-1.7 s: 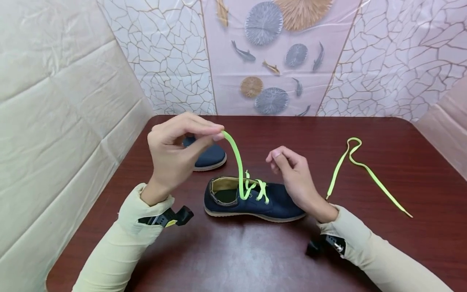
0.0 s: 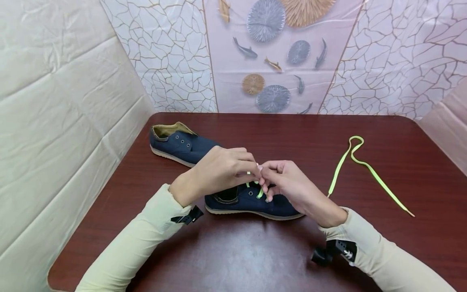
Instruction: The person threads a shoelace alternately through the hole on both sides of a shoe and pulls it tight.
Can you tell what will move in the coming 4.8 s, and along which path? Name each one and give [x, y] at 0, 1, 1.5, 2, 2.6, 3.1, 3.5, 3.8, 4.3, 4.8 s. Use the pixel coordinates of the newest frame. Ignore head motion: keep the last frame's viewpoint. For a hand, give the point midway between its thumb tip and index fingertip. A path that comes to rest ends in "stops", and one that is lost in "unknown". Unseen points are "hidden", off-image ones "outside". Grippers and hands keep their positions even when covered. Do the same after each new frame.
neon green shoelace: [260, 188] [259, 183] [258, 188] [260, 188] [262, 189] [265, 196] [266, 197] [271, 198] [263, 199] [254, 200]
left hand: [262, 178] [253, 195] [255, 193] [253, 194] [255, 195] [257, 194] [260, 194] [269, 207] [269, 213] [268, 213]
right hand: [262, 174] [257, 178] [257, 186] [254, 185] [256, 190] [259, 191] [257, 191] [259, 190] [257, 181] [255, 179]

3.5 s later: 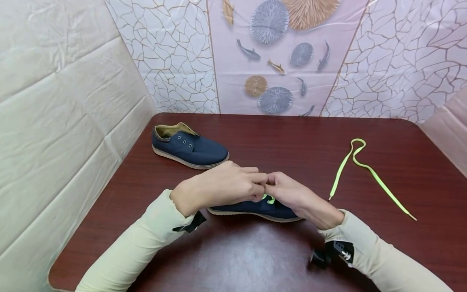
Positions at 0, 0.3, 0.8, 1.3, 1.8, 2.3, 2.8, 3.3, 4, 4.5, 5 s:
neon green shoelace: [268, 198] [273, 199] [265, 200] [257, 201] [265, 204] [250, 195] [242, 190] [245, 195] [252, 223] [264, 220] [264, 214]
left hand: [262, 196] [271, 209] [272, 214] [271, 214] [263, 204] [237, 182] [219, 168] [228, 163] [252, 221] [243, 236] [240, 220]
right hand: [259, 192] [261, 191] [259, 183] [257, 180] [261, 185] [256, 185] [256, 195] [253, 197] [252, 201] [252, 199] [258, 202]

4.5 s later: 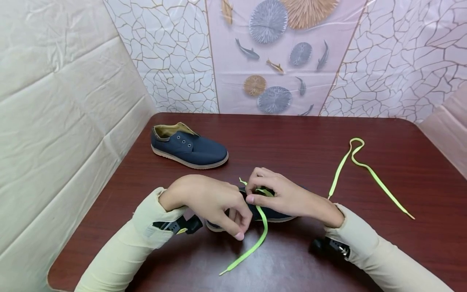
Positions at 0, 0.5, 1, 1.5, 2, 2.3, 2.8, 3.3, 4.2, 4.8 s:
navy blue shoe: [255, 205] [255, 206] [255, 203] [258, 194] [264, 172] [270, 161] [277, 154] [277, 149] [267, 139] [266, 138]
navy blue shoe: [189, 147] [189, 147] [189, 147] [189, 147] [189, 147] [189, 147] [190, 144] [191, 145] [191, 145] [205, 171]
neon green shoelace: [263, 220] [264, 213] [261, 210] [263, 201] [263, 175] [266, 162] [269, 152] [272, 148] [262, 139] [262, 137]
left hand: [243, 236] [239, 220] [238, 212] [244, 200] [252, 170] [243, 153] [223, 148] [205, 131] [195, 140] [203, 161]
right hand: [251, 198] [258, 202] [265, 202] [278, 197] [290, 183] [293, 175] [304, 182] [319, 174] [305, 157] [305, 156]

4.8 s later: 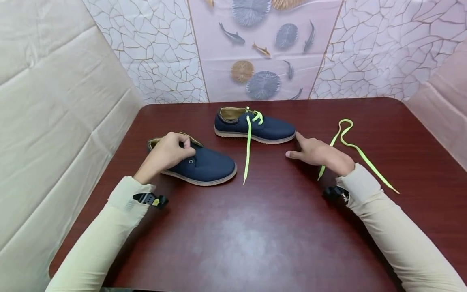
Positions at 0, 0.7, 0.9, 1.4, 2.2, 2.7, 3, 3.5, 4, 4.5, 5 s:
navy blue shoe: [193, 162] [233, 174] stops
neon green shoelace: [347, 144] [347, 144] [347, 144] [347, 144] [344, 143] [341, 146] [336, 160] [322, 161] [319, 162] [314, 166] [315, 168]
left hand: [193, 152] [234, 161] [241, 154] [243, 148] [239, 151] [242, 172] [243, 173] [243, 176] stops
right hand: [294, 142] [294, 142] [293, 143] [299, 146] [328, 166] [329, 168] [309, 171] [276, 199] [263, 199] [256, 195] [256, 193]

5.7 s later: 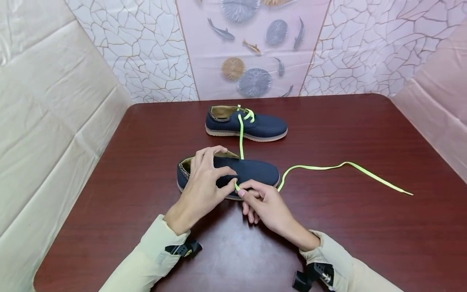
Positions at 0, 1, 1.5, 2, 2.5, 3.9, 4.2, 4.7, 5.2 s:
navy blue shoe: [228, 174] [229, 177] [229, 177] [229, 178] [229, 179] [231, 179] [230, 178] [231, 181] [231, 184]
left hand: [240, 179] [242, 182] [243, 182] [243, 183] [242, 183] [244, 185] [244, 187] [241, 184] [243, 194]
right hand: [241, 193] [243, 195] [241, 198] [241, 195] [246, 199] [247, 198] [247, 199] [244, 201] [242, 204]

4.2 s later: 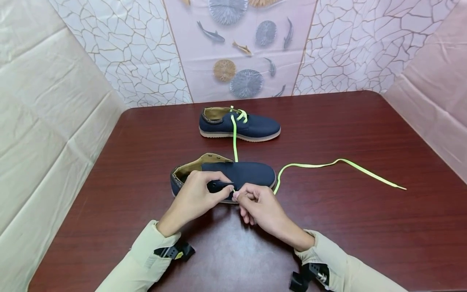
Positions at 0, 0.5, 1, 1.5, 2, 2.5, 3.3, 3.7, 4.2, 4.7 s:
navy blue shoe: [223, 178] [224, 182] [223, 184] [226, 182] [224, 182] [230, 193] [228, 193] [224, 193] stops
neon green shoelace: [305, 166] [304, 167] [305, 168] [305, 168] [300, 173] [299, 174] [299, 174] [287, 193] [237, 181] [233, 179]
left hand: [237, 187] [233, 184] [236, 194] [235, 188] [235, 170] [244, 178] [239, 181] [236, 153] [216, 114] [182, 94]
right hand: [240, 199] [237, 201] [235, 204] [236, 200] [239, 194] [242, 198] [245, 196] [245, 193] [246, 192] [247, 191]

